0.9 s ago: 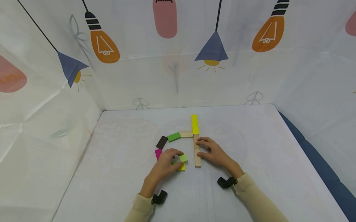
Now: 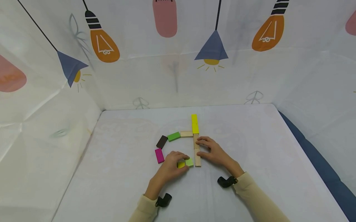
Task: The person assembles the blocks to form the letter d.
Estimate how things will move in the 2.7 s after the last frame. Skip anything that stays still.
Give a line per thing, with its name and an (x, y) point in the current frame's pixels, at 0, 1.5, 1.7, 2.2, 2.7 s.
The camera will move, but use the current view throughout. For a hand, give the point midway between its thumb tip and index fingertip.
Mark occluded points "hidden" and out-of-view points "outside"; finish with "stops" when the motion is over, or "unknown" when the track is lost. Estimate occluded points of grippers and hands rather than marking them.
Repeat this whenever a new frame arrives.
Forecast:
left hand: (189, 165) (189, 168) (189, 167) (188, 167) (178, 160)

